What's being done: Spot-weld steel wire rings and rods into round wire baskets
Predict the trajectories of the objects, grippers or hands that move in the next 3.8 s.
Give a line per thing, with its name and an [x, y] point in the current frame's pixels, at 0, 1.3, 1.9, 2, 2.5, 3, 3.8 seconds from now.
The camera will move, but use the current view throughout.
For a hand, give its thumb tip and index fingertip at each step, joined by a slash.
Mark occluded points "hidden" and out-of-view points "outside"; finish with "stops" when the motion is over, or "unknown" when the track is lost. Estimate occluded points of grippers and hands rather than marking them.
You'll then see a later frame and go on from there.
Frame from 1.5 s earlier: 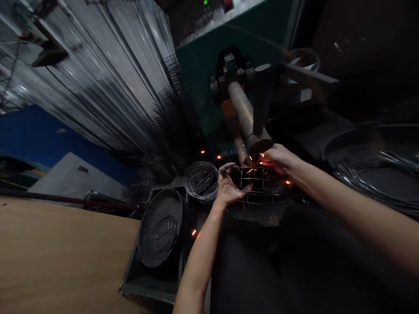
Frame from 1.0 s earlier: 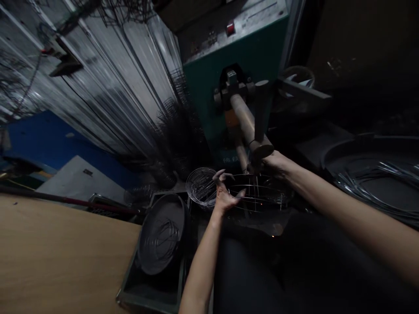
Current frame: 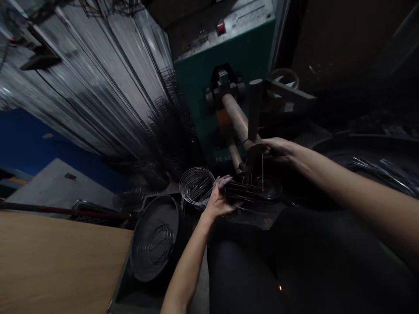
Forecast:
round wire basket: [252, 187] outside [306, 303] [304, 298] [290, 258] [289, 248] [278, 246]
left hand: [242, 208]/[229, 180] [259, 229]/[261, 223] [252, 221]/[260, 208] [253, 219]/[261, 207] [238, 182]/[243, 179] [239, 179]/[242, 177] [234, 179]/[231, 180]
right hand: [256, 142]/[261, 145] [323, 241]/[322, 248] [299, 221]/[278, 207] [296, 217]/[274, 203] [275, 179]/[258, 172] [273, 178]/[258, 170] [261, 173]/[260, 172]

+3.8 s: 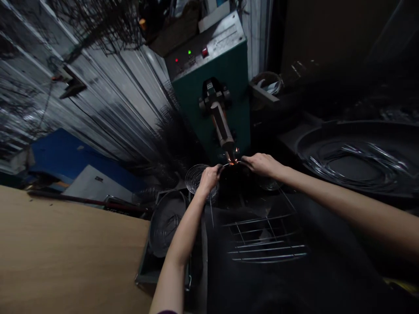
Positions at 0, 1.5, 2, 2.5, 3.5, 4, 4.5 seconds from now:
round wire basket: [257, 216] [230, 201] [241, 184] [231, 181] [228, 180] [227, 180] [224, 180]
left hand: [223, 169]/[222, 171] [206, 205]/[207, 204] [211, 188]/[216, 193] [206, 187]/[211, 191] [202, 182]/[208, 191] [202, 178]/[208, 185] [198, 177]/[205, 181]
right hand: [243, 163]/[244, 163] [347, 187]/[336, 183] unknown

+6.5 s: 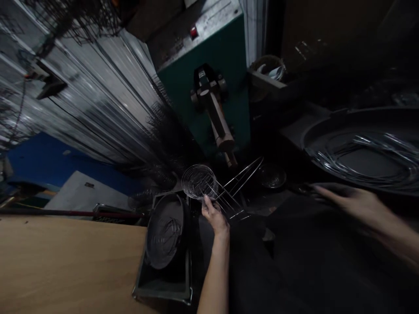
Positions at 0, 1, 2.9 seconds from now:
round wire basket: [232, 188] [226, 189] [222, 206]
left hand: [204, 195]/[211, 201] [197, 192]/[204, 199] [197, 200]/[206, 208]
right hand: [302, 186]/[303, 187] [241, 173]/[241, 172] unknown

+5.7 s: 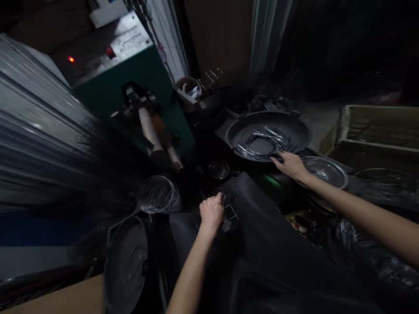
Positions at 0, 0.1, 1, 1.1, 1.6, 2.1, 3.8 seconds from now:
round wire basket: [221, 215] [224, 213] [226, 206] [228, 204] [218, 207] [217, 212] [183, 181]
bent steel wire: hidden hidden hidden [258, 132] [207, 167] [207, 190] hidden
left hand: [218, 198]/[218, 199] [224, 197]/[223, 198] [216, 192]/[220, 184] [221, 185]/[226, 177] [206, 156]/[214, 159] [217, 225]/[199, 206] [184, 187]/[160, 170]

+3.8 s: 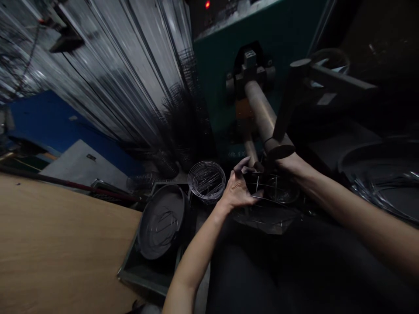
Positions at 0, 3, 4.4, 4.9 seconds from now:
round wire basket: [268, 187] [346, 253] [264, 195] [262, 192]
bent steel wire: hidden [379, 176] [272, 179] [269, 182]
left hand: [265, 194]/[247, 158] [394, 181]/[413, 198] [247, 191]/[237, 177] unknown
right hand: [260, 153]/[269, 155] [408, 179]/[393, 198] [263, 146]/[273, 152] [260, 149]/[271, 151]

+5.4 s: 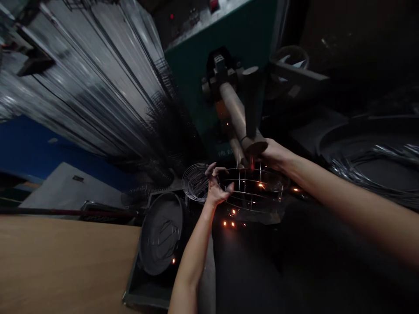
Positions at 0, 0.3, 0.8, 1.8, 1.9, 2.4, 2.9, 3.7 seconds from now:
round wire basket: [252, 190] [270, 211] [339, 302] [309, 264] [306, 263] [292, 262] [289, 259] [287, 245]
left hand: [236, 184]/[218, 166] [258, 218]/[248, 196] [281, 243]/[259, 193] [307, 222]/[298, 217] [310, 221]/[298, 216] [301, 204]/[297, 206] [284, 189]/[287, 192] [289, 195]/[292, 193]
right hand: [245, 148]/[252, 148] [268, 154]/[269, 156] [374, 245]/[347, 232] [278, 192]/[263, 174] [285, 200]/[271, 178] [293, 256]/[281, 247] [291, 286]/[282, 281] [314, 310]/outside

